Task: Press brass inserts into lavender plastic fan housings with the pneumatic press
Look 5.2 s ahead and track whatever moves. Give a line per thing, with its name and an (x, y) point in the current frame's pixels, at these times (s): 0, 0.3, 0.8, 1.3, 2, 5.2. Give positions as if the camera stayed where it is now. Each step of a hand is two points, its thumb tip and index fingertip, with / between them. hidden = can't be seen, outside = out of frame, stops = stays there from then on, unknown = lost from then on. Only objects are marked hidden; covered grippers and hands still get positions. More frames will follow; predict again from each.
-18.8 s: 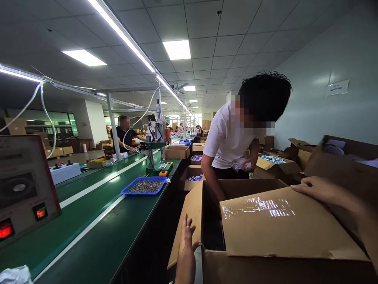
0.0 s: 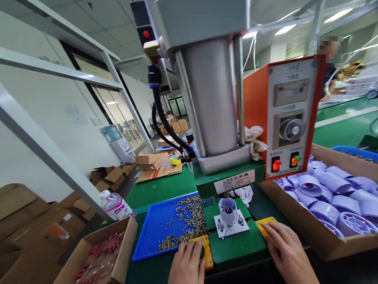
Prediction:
left hand: (200, 258)/(203, 241) (200, 265)/(203, 249) unknown
right hand: (266, 239)/(262, 227) (270, 234)/(265, 230) (272, 218)/(265, 215) (268, 225)/(262, 221) (225, 215)/(226, 190) (223, 217)/(222, 199)

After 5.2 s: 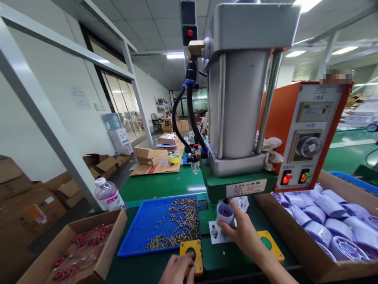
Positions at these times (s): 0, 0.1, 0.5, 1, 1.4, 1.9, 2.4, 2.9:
right hand: (221, 221)/(221, 203) (220, 221)/(223, 203) (251, 239)/(250, 224) (242, 224)/(242, 206) (219, 219)/(221, 197) (219, 220)/(222, 195) (234, 227)/(233, 206) (263, 249)/(260, 241)

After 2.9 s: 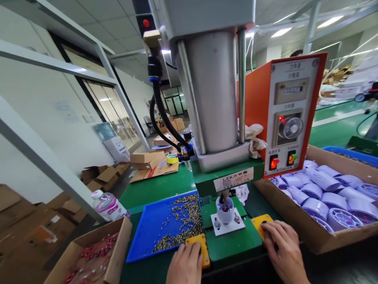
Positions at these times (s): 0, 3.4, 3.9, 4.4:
lavender plastic fan housing: hidden (224, 202) (224, 210) (224, 210)
right hand: (265, 234)/(262, 227) (221, 208)/(219, 199) (239, 220)/(239, 201) (255, 217)/(252, 207)

